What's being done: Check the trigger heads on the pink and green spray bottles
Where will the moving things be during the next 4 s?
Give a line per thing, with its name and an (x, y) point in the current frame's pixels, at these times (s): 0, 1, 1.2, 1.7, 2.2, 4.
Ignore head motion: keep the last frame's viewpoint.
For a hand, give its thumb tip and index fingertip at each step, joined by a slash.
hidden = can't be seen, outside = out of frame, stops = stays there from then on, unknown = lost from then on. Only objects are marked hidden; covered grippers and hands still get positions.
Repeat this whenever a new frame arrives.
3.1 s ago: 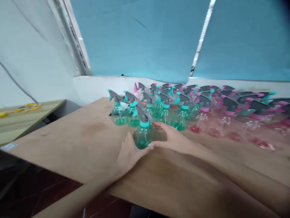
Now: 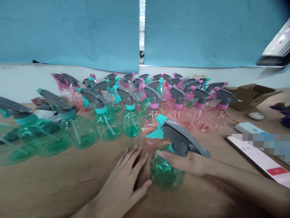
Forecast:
right hand: (157, 152)/(142, 138) (159, 154)/(146, 144) (159, 153)/(149, 151) (162, 152)/(164, 159) (161, 151)/(154, 159) (160, 149)/(160, 160)

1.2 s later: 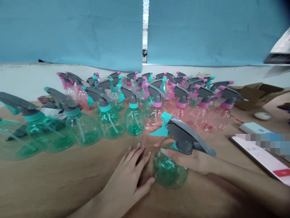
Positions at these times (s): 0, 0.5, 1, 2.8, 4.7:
right hand: (163, 150)/(153, 149) (166, 150)/(168, 157) (164, 149)/(158, 157) (164, 147)/(163, 158) (162, 149)/(162, 158)

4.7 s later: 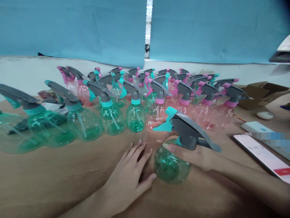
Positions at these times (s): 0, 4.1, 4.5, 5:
right hand: (165, 145)/(165, 154) (169, 144)/(158, 142) (165, 143)/(159, 151) (164, 143)/(162, 147)

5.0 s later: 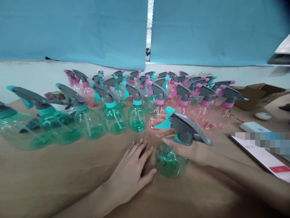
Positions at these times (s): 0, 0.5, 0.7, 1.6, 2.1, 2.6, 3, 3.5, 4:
green spray bottle with grey trigger head: (173, 155) (159, 155) (145, 157) outside outside outside (6, 139) stops
green spray bottle with grey trigger head: (25, 130) (25, 130) (25, 130) (25, 130) (25, 130) (26, 141) (24, 141) (15, 174) (108, 191)
left hand: (154, 170)/(153, 148) (152, 182)/(149, 146) (140, 186)/(134, 147) outside outside unknown
right hand: (163, 139)/(162, 143) (146, 141)/(146, 140) (124, 146)/(125, 143) outside outside outside/(8, 111) outside/(5, 112) outside outside/(86, 168)

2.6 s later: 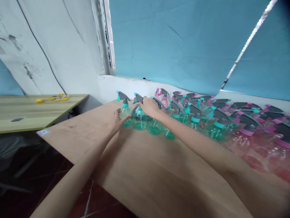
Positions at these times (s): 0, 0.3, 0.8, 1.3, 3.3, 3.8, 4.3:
green spray bottle with grey trigger head: (140, 119) (140, 119) (141, 134) (201, 173) (265, 183) stops
right hand: (139, 103)/(143, 102) (139, 103)/(143, 102) (140, 116)/(146, 116) (217, 171)/(217, 148) (269, 159)/(275, 167) (269, 157)/(269, 158) (267, 156)/(267, 161)

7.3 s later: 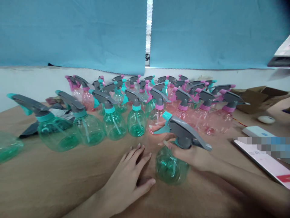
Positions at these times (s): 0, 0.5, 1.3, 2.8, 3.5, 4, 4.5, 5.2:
right hand: (166, 142)/(162, 150) (166, 142)/(162, 149) (171, 148)/(171, 151) (164, 142)/(162, 143) (164, 142)/(161, 145) (166, 142)/(163, 146) (169, 147)/(171, 152) (165, 140)/(156, 139)

